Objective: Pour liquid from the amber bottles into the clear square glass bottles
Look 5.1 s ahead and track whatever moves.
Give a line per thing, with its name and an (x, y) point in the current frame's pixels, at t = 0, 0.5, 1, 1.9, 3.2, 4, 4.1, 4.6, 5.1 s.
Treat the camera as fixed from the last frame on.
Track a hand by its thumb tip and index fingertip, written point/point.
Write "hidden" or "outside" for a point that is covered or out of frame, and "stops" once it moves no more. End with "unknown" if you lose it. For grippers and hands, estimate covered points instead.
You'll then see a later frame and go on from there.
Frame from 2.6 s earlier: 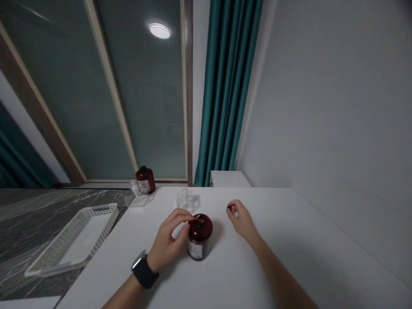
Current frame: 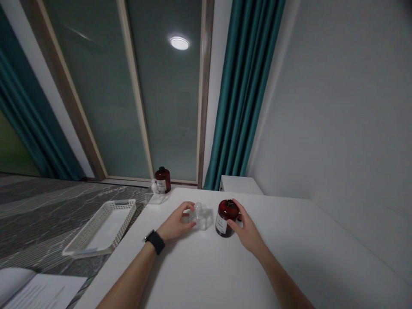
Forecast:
amber bottle with white label: (227, 218) (227, 210) (232, 202) stops
clear square glass bottle: (199, 219) (203, 222) (204, 223) (208, 225) (213, 236) stops
clear bottle stopper with white stem: (198, 209) (202, 213) (203, 212) (207, 215) (211, 225) (212, 220) stops
left hand: (194, 223)/(194, 213) (197, 227)/(197, 217) (197, 227)/(197, 217) (202, 230)/(201, 221) (211, 231)/(214, 221) (204, 223)/(205, 207) (206, 226)/(207, 206) (205, 224)/(207, 208) (205, 221)/(207, 208)
right hand: (229, 219)/(232, 200) (228, 211)/(232, 194) (239, 214)/(235, 212) (220, 231)/(217, 218) (211, 246)/(217, 211) (214, 240)/(221, 208) stops

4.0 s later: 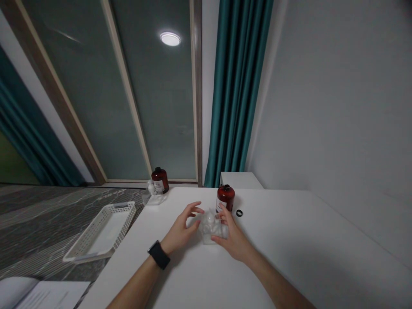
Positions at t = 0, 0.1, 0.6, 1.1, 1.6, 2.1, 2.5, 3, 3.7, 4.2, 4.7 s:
clear bottle stopper with white stem: (210, 218) (210, 220) (210, 221) (210, 220) (212, 221) (216, 223) (218, 226) (219, 224) (228, 213) (231, 211) (233, 210)
left hand: (202, 221)/(203, 205) (204, 224)/(205, 204) (202, 223)/(205, 206) (202, 219)/(204, 206) (203, 223)/(205, 207) (210, 239)/(210, 220) (213, 242)/(212, 223) stops
right hand: (214, 238)/(219, 205) (213, 240)/(218, 206) (213, 241)/(217, 206) (213, 241)/(217, 207) (213, 242)/(218, 205) (217, 235)/(217, 209) (217, 233)/(217, 209) (217, 232)/(217, 207) (228, 213)/(227, 203) (230, 210)/(231, 201) (232, 209)/(233, 201)

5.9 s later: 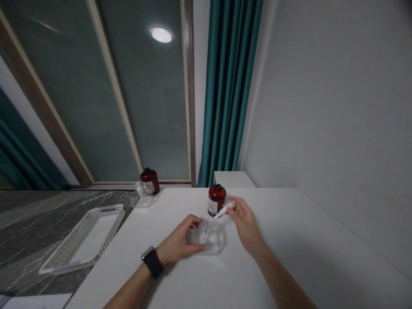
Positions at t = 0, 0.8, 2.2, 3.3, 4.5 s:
amber bottle with white label: (216, 200) (216, 200) (216, 200) (216, 200) (215, 212)
clear square glass bottle: (207, 238) (207, 238) (209, 237) (207, 237) (193, 228)
clear bottle stopper with white stem: (227, 208) (249, 202) (245, 211) stops
left hand: (201, 248)/(203, 226) (200, 246)/(203, 225) (202, 245)/(204, 225) (201, 245)/(204, 224) (189, 234)/(190, 217)
right hand: (227, 207)/(228, 200) (246, 202)/(249, 199) (248, 219)/(243, 210) (226, 226)/(223, 214) (216, 208)/(216, 195)

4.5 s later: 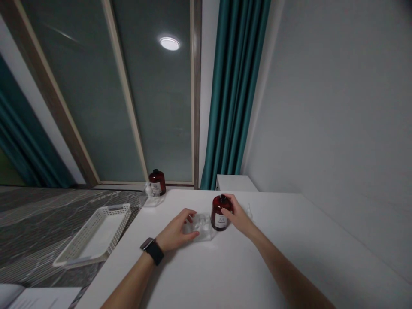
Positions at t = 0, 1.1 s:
amber bottle with white label: (221, 213) (225, 225)
right hand: (222, 209)/(222, 197) (223, 221)/(229, 207)

